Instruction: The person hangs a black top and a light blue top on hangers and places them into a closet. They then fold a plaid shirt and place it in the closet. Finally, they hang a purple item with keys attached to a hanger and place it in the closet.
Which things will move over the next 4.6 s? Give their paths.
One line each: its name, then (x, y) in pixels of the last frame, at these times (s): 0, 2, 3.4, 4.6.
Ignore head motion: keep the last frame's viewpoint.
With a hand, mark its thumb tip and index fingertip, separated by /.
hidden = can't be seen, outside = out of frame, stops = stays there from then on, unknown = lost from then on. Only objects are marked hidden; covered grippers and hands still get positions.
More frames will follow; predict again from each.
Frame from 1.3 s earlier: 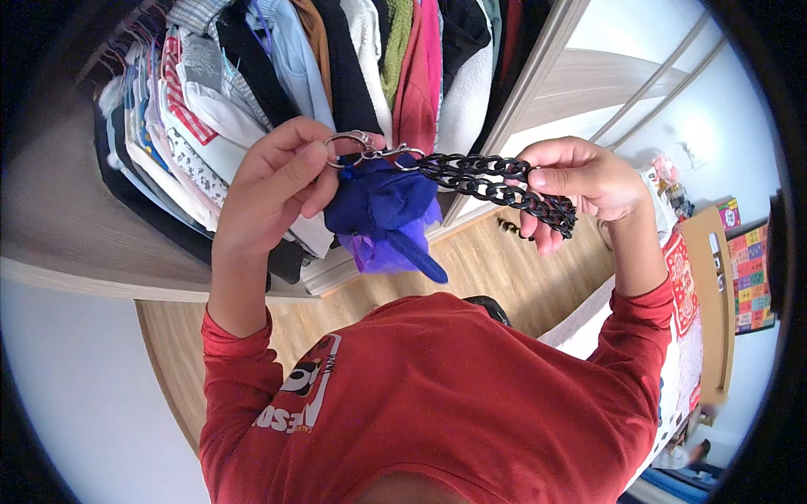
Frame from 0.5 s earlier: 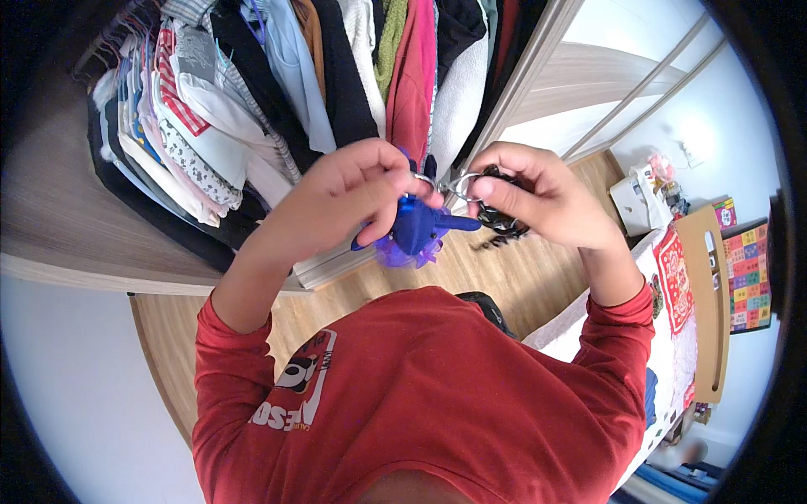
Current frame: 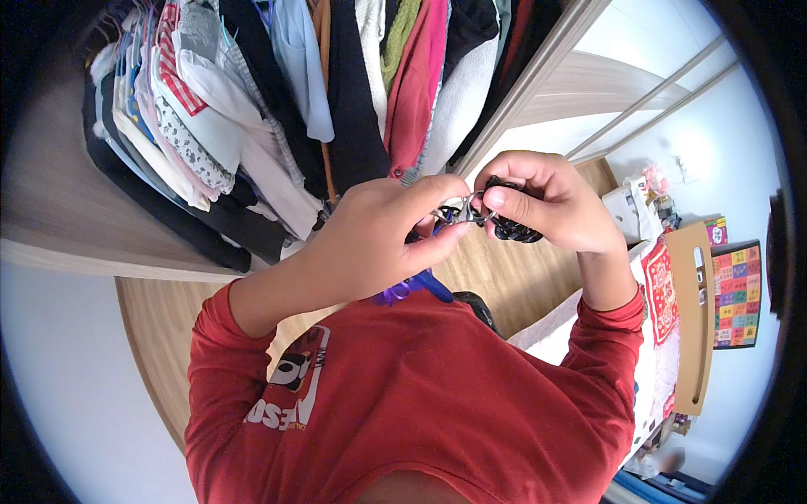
purple plush keychain: (410, 275) (377, 214) (349, 421) (349, 411)
black chain strap: (508, 220) (502, 239) (324, 449) hidden
left hand: (447, 230)/(457, 193) (431, 253)/(428, 232) (331, 453)/(348, 447) (327, 417)/(324, 410)
right hand: (489, 199)/(476, 204) (505, 197)/(500, 206) (371, 382)/(374, 387) (363, 386)/(360, 393)

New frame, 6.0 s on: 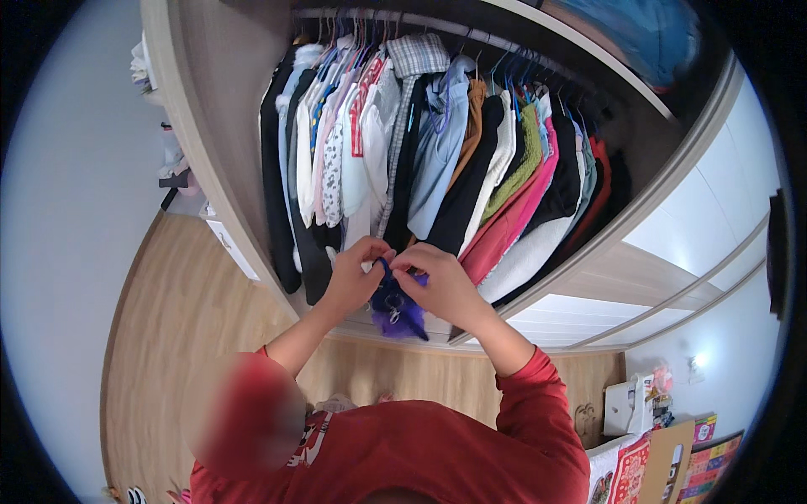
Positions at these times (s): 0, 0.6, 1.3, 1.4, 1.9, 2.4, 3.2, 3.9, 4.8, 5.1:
purple plush keychain: (397, 302) (355, 274) (366, 277) (362, 279) (330, 282) (333, 282) (320, 289) (324, 287) (271, 267) (281, 158)
light blue fur-trimmed top on hanger: (285, 145) (285, 145) (285, 145) (285, 145) (285, 145) (279, 135) (312, 153) (300, 143) (332, 139) (343, 130)
dark gray top on hanger: (299, 183) (299, 183) (299, 183) (299, 183) (294, 155) (322, 155) stops
bunch of light-colored tops on hangers: (333, 145) (333, 145) (333, 145) (333, 145) (352, 149) (358, 139) stops
left hand: (387, 259)/(387, 252) (368, 236)/(366, 245) (381, 251)/(390, 253) (377, 252)/(386, 256) (331, 258)/(341, 261) (333, 259)/(343, 262) (318, 260)/(328, 265) (319, 264)/(329, 267) (288, 216)/(298, 219) (295, 91)/(304, 89)
right hand: (408, 269)/(406, 259) (470, 158)/(466, 150) (373, 86)/(359, 78) (336, 85)/(322, 79) (322, 92)/(327, 94) (304, 81)/(299, 78) (334, 82)/(333, 85) (333, 53)/(341, 52) (353, 64)/(355, 59) (352, 57)/(351, 54)

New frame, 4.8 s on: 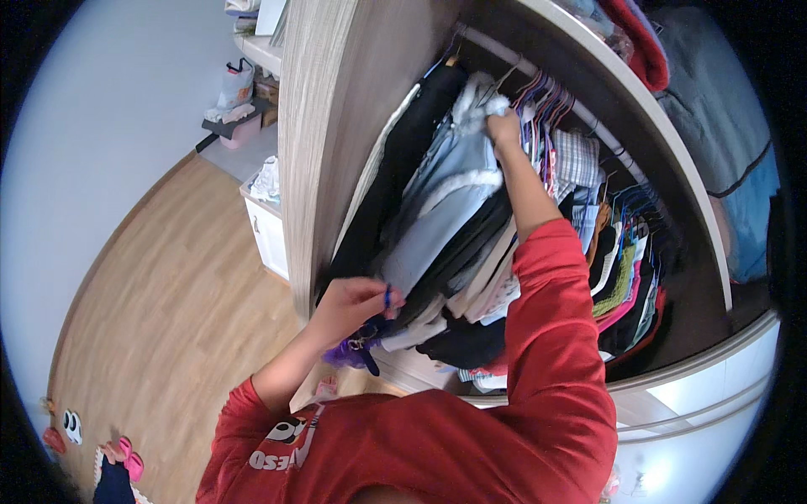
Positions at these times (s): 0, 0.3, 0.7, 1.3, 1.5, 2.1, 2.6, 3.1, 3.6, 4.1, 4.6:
purple plush keychain: (353, 346) (429, 243) (447, 166) (452, 129) (453, 125) (430, 162) (441, 128) (433, 137) hidden hidden hidden
light blue fur-trimmed top on hanger: (444, 195) (463, 194) (457, 208) (466, 215) (469, 217) (455, 209) (446, 186) (431, 177) (435, 188) (488, 145) (488, 145)
dark gray top on hanger: (460, 258) (460, 258) (460, 258) (460, 258) (460, 258) (460, 258) (460, 258) (460, 258) (460, 258) (453, 224) (399, 191)
left hand: (393, 297)/(400, 300) (483, 166)/(487, 164) (518, 68)/(519, 69) (520, 47)/(523, 52) (527, 48)/(525, 55) (475, 113)/(463, 100) (447, 136)/(434, 107) (427, 159)/(424, 141) (460, 138)/(450, 121) (472, 158)/(475, 146) (451, 108)/(452, 87)
right hand: (494, 119)/(495, 112) (497, 111)/(495, 106) (500, 105)/(500, 100) (496, 132)/(497, 119) (494, 132)/(495, 118) (496, 115)/(495, 107) (490, 103)/(490, 97) (509, 129)/(509, 119) (521, 325)/(515, 318) (482, 365)/(479, 359) (504, 399)/(500, 392)

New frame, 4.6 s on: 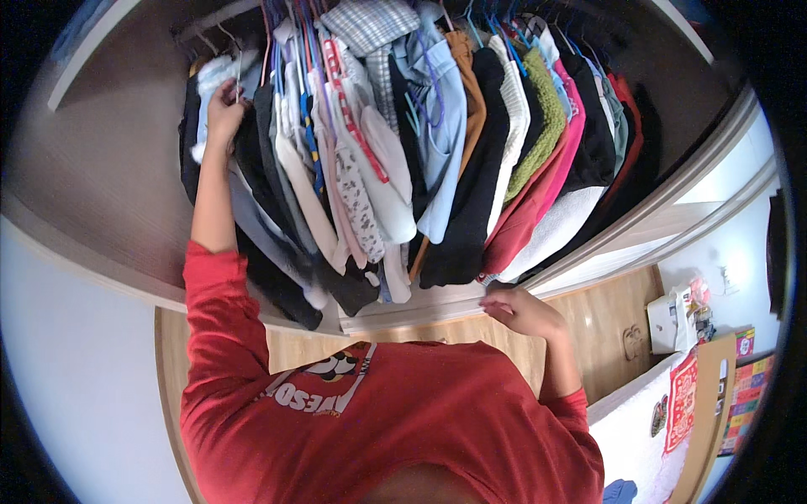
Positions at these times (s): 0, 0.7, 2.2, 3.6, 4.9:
dark gray top on hanger: (267, 189) (286, 241) (286, 241) (286, 241) hidden
bunch of light-colored tops on hangers: (330, 157) (344, 158) (322, 216) stops
left hand: (245, 91)/(234, 73) (295, 80)/(317, 59) (362, 228)/(371, 207) (375, 353)/(374, 350) (409, 431)/(404, 429)
right hand: (493, 311)/(487, 305) (513, 323)/(511, 316) (539, 357)/(536, 350) (479, 444)/(475, 433) outside

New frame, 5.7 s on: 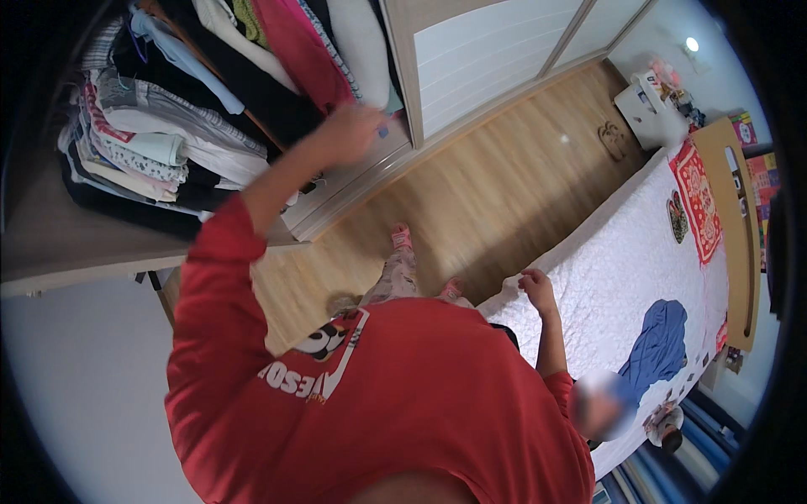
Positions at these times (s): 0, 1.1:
white and wood sliding closet door: (485, 25) outside
left hand: (375, 132)/(382, 127) (291, 78)/(290, 71)
right hand: (524, 277)/(520, 274) (508, 219)/(508, 209)

